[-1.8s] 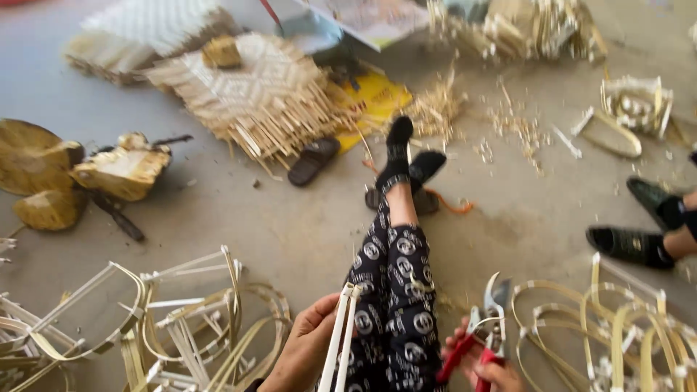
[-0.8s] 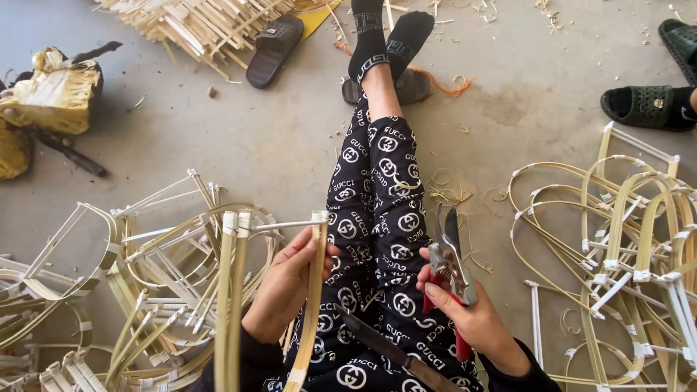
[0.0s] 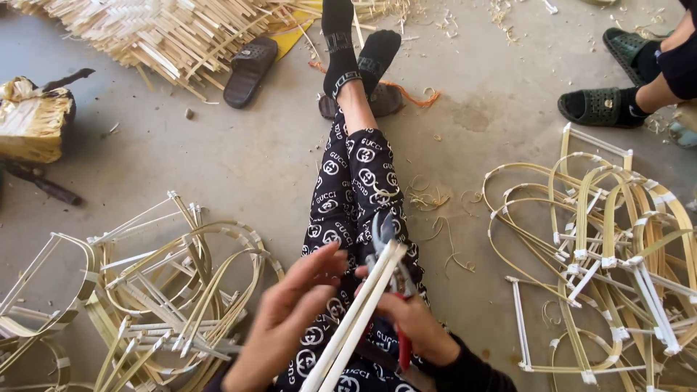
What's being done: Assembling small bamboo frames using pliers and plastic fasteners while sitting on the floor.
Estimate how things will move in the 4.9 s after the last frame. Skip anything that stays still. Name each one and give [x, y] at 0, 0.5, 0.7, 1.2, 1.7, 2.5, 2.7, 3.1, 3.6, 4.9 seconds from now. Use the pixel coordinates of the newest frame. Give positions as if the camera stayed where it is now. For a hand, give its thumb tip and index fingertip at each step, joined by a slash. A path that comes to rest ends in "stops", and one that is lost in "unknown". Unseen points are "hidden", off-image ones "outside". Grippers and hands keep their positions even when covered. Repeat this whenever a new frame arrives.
red-handled pruning shears: [392, 272] [409, 279] [416, 287] [445, 277] [381, 319] [374, 326] [376, 278] [371, 253] stops
wooden-handled knife: [401, 368] [401, 368] [401, 368] [401, 368] [401, 368] [401, 368] [401, 368] [401, 368] [394, 361] [383, 340]
U-shaped bamboo frame with white crossbars: [354, 321] [368, 354] [364, 347] [360, 351] [350, 361] [347, 375] [320, 356] [267, 270] [299, 282] [383, 354]
left hand: [318, 298]/[336, 265] [351, 318]/[371, 301] [354, 313]/[369, 300] [342, 313]/[353, 302] [334, 323]/[347, 304] [339, 334]/[356, 318] [307, 311]/[321, 293] [234, 281]/[224, 237] [275, 310]/[262, 255] [339, 349]/[354, 349]
right hand: [376, 292]/[367, 271] [392, 299]/[384, 270] [406, 295]/[407, 253] [423, 290]/[425, 252] [395, 334]/[385, 278] [378, 329]/[375, 299] [378, 292]/[383, 280] [361, 312]/[357, 280] [371, 339]/[363, 315] [372, 360]/[357, 328]

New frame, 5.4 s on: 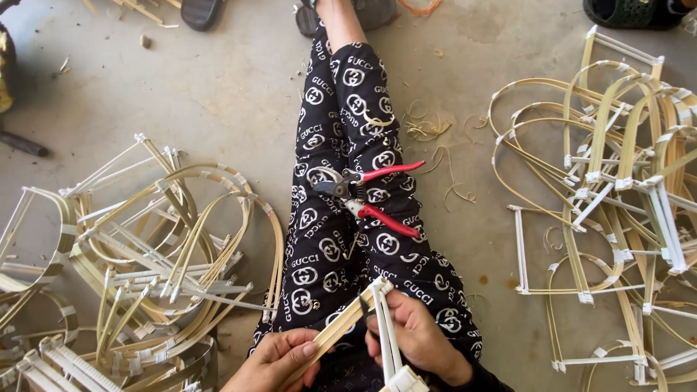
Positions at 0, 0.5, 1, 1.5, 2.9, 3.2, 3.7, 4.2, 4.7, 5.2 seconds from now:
wooden-handled knife: [370, 316] [356, 344] [391, 326] [362, 349] [357, 357] [360, 353] [358, 358] [373, 342] [365, 348] [375, 349]
U-shaped bamboo frame with white crossbars: [365, 332] [400, 310] [384, 326] [391, 322] [400, 312] [391, 317] [388, 323] [378, 329] [370, 333] [360, 344]
left hand: [314, 343]/[331, 345] [338, 330]/[352, 333] [321, 343]/[337, 342] [328, 348]/[334, 363] [338, 335]/[349, 346] [330, 342]/[339, 354] [323, 352]/[333, 360] [316, 356]/[327, 367] [307, 362]/[316, 372] [303, 374]/[312, 383]
right hand: [373, 320]/[365, 315] [358, 342]/[355, 309] [386, 314]/[384, 293] [372, 341]/[363, 321] [371, 348]/[360, 317] [370, 341]/[364, 305] [370, 345]/[373, 354] [375, 333]/[368, 333] [370, 338]/[364, 321] [379, 340]/[367, 330]

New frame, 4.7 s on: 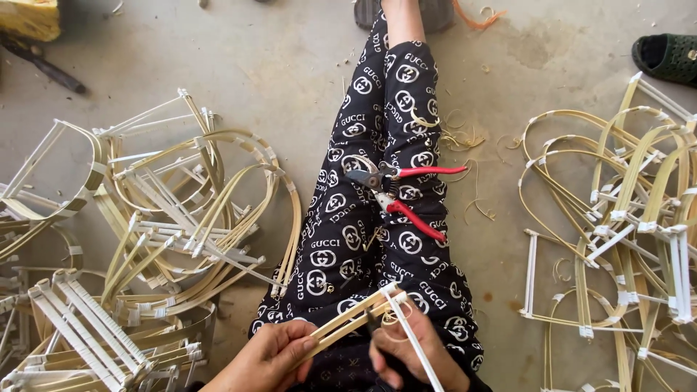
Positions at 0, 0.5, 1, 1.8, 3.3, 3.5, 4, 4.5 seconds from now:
wooden-handled knife: [379, 335] [387, 338] hidden hidden [398, 295] stops
U-shaped bamboo frame with white crossbars: [379, 323] [366, 332] [354, 336] [348, 282] [323, 250] [329, 238] [391, 229] [299, 261]
left hand: [313, 340]/[320, 352] [306, 352]/[313, 362] [294, 356]/[302, 365] [305, 294]/[316, 289] [295, 263]/[308, 242] [267, 241]/[276, 220] [326, 261]/[329, 227] [256, 177]/[267, 154]
right hand: [381, 327]/[375, 311] [389, 331]/[376, 320] [387, 334]/[370, 324] [376, 289]/[389, 250] [432, 169]/[425, 167] [462, 170]/[470, 138] [454, 208]/[433, 192] [385, 250]/[402, 190]

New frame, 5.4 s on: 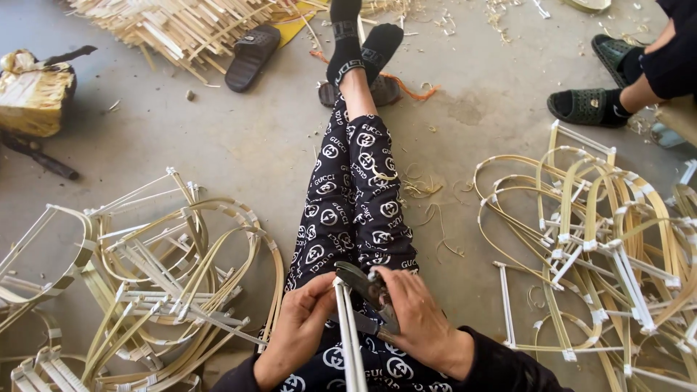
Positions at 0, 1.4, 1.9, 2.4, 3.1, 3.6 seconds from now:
red-handled pruning shears: [372, 292] [371, 297] [372, 252] [377, 261] stops
U-shaped bamboo frame with white crossbars: [348, 338] [342, 335] [315, 292] [362, 285] [626, 222] [626, 222]
U-shaped bamboo frame with white crossbars: [231, 289] [231, 289] hidden hidden [235, 213] [404, 243]
left hand: [334, 297]/[346, 283] [335, 302]/[350, 290] [247, 239]/[256, 218] [276, 279]/[274, 231] [178, 226]/[176, 195] [317, 275]/[332, 245]
right hand: [382, 303]/[386, 260] [371, 311]/[370, 278] [360, 281]/[379, 227] [414, 263]/[399, 257] [422, 256]/[420, 229] [424, 209]/[419, 187]

